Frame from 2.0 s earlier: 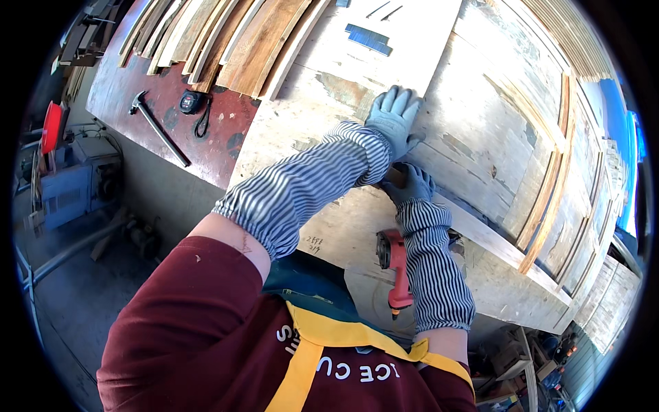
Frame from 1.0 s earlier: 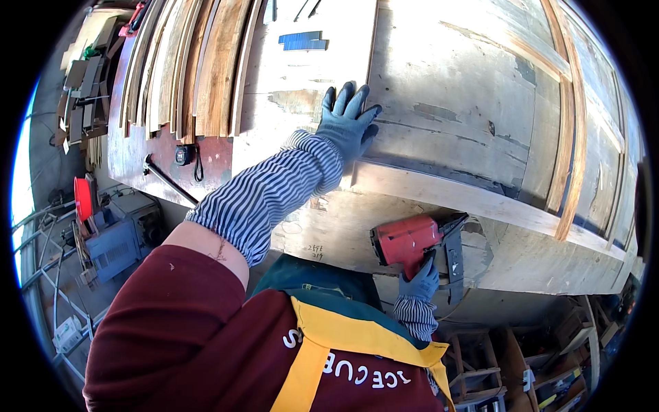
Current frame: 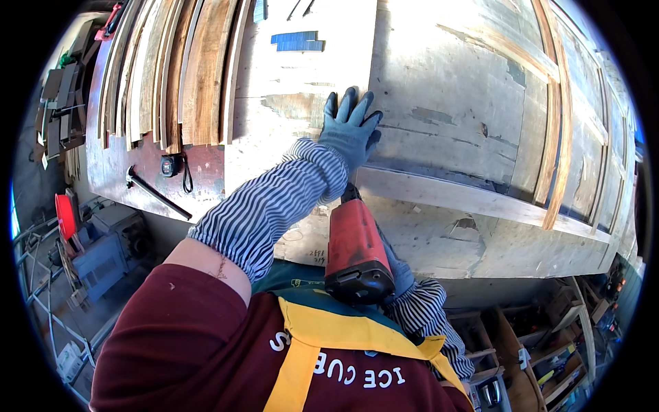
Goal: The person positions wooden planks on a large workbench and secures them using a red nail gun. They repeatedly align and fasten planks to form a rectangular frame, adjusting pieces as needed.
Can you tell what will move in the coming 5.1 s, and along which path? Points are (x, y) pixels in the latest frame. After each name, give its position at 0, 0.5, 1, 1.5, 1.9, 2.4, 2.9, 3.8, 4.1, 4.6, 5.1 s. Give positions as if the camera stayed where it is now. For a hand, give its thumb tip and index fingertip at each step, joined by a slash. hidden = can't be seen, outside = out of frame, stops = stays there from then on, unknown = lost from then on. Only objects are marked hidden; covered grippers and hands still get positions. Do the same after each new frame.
red nail gun: (356, 250) (354, 249) (382, 240) (408, 232) (405, 232) (405, 233) (408, 233) (404, 232) (401, 238) (416, 274) (432, 300)
right hand: (355, 281)/(375, 236) (355, 281)/(370, 237) (378, 288)/(391, 261) (390, 295)/(402, 271) (392, 292)/(404, 271) (393, 289)/(403, 268) (393, 288)/(401, 268) (389, 283)/(393, 266) (390, 294)/(394, 278) (395, 310)/(397, 296) (413, 323)/(425, 308)

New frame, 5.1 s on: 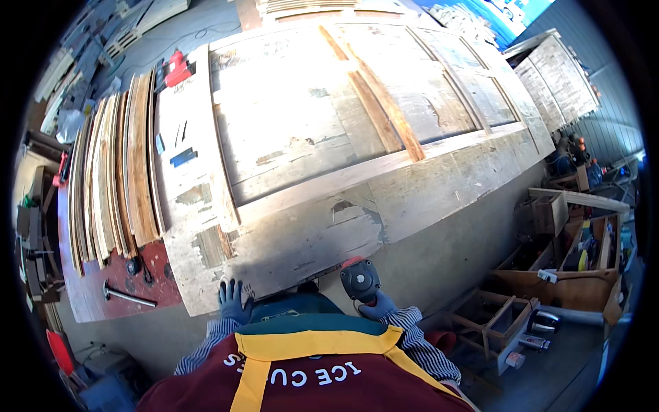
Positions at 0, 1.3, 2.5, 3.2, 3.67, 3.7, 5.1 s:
red nail gun: (359, 279) (462, 201) (512, 154) (513, 146) (517, 140) stops
grey-brown wooden plank: (450, 74) (450, 74) (450, 74) (450, 74) (450, 95) (450, 95) (462, 105)
left hand: (251, 301)/(238, 282) (347, 259)/(332, 243) (475, 184)/(463, 173) (471, 138)/(463, 129) (465, 123)/(456, 123) (465, 123)/(456, 123) (467, 145)/(466, 135)
right hand: (358, 308)/(365, 293) (457, 228)/(456, 215) (504, 170)/(506, 161) (505, 163)/(510, 153) (485, 148)/(484, 133) (485, 148)/(484, 133) (483, 150)/(478, 131)

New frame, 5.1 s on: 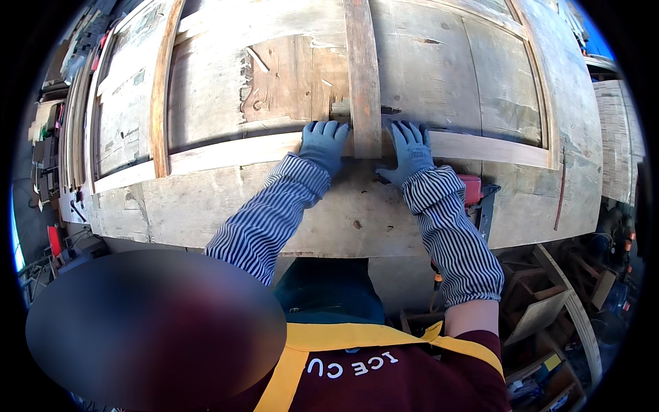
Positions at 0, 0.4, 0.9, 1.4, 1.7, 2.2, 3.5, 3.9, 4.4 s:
grey-brown wooden plank: (361, 57) (383, 48) (399, 55) (394, 56) (380, 15) (365, 12) (365, 55) (363, 57) (364, 44)
left hand: (339, 147)/(345, 125) (350, 154)/(347, 124) (355, 158)/(344, 124) (356, 158)/(346, 123) (355, 159)/(350, 127) (356, 163)/(350, 131) (350, 157)/(346, 123) (345, 161)/(343, 124) (348, 154)/(346, 125)
right hand: (380, 169)/(393, 122) (391, 154)/(403, 110) (407, 144)/(423, 109) (402, 146)/(416, 112) (394, 108)/(419, 89) (383, 102)/(387, 93) (376, 112)/(380, 95) (370, 111)/(378, 98) (371, 112)/(379, 101)

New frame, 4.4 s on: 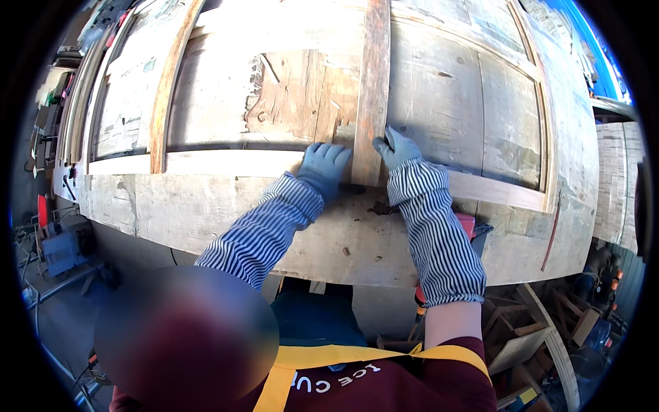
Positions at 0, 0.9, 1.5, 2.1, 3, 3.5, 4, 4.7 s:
grey-brown wooden plank: (375, 67) (376, 22) (373, 21) (373, 25) (372, 90) (372, 89) (372, 78) (373, 76)
left hand: (344, 178)/(346, 148) (339, 170)/(346, 156) (340, 172)/(345, 156) (346, 181)/(345, 150) (344, 185)/(345, 147) (352, 186)/(345, 149) (356, 185)/(350, 149) (347, 186)/(342, 151)
right hand: (373, 138)/(382, 127) (350, 120)/(368, 90) (348, 121)/(367, 89) (349, 118)/(367, 88) (376, 155)/(381, 131) (378, 158)/(381, 131) (374, 184)/(385, 147) (368, 189)/(379, 148)

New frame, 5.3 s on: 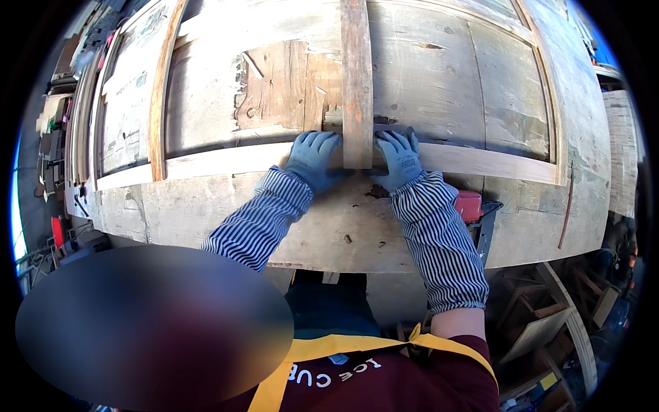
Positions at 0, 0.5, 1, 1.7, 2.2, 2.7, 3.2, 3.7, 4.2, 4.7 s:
red nail gun: (470, 208) (470, 208) (470, 208) (470, 208) (470, 208) (442, 204) (459, 222) (426, 202) (418, 205) (434, 204)
left hand: (347, 173)/(337, 137) (350, 174)/(357, 138) (350, 173)/(359, 135) (351, 174)/(359, 140) stops
right hand: (368, 173)/(377, 139) (423, 194)/(447, 167) (379, 133)/(393, 110) (372, 137)/(380, 114) (371, 137)/(379, 113) (448, 209)/(474, 191) (441, 250)/(475, 233) (408, 258)/(413, 230) (413, 254)/(414, 230) (422, 261)/(420, 234)

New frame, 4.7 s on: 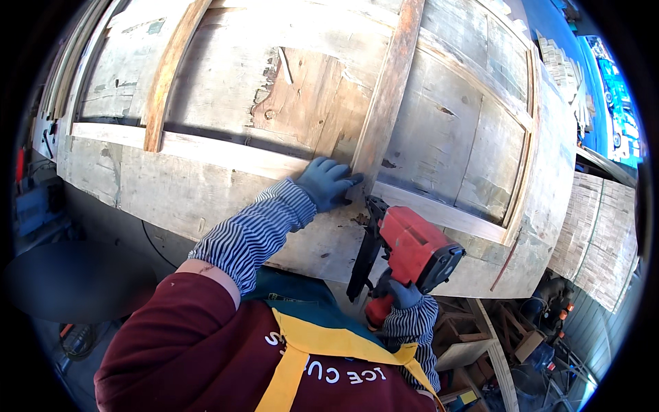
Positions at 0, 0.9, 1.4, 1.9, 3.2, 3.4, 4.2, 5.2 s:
red nail gun: (412, 249) (394, 240) (331, 255) (249, 209) (209, 183) stops
orange-brown wooden plank: (168, 64) (168, 64) (168, 64) (168, 64) (172, 16) (172, 12) (178, 18) (178, 49)
left hand: (346, 203)/(360, 177) (341, 201)/(353, 162) (195, 253)/(176, 227) (154, 171)/(145, 143) (157, 165)/(162, 136) (152, 161)/(154, 133) (153, 158)/(155, 129) (151, 155)/(155, 127)
right hand: (387, 284)/(389, 262) (366, 268)/(370, 254) (326, 277)/(341, 253) (242, 212)/(271, 195) (172, 88)/(195, 75) (169, 90)/(191, 76) (170, 87)/(193, 74) (171, 150)/(176, 125)

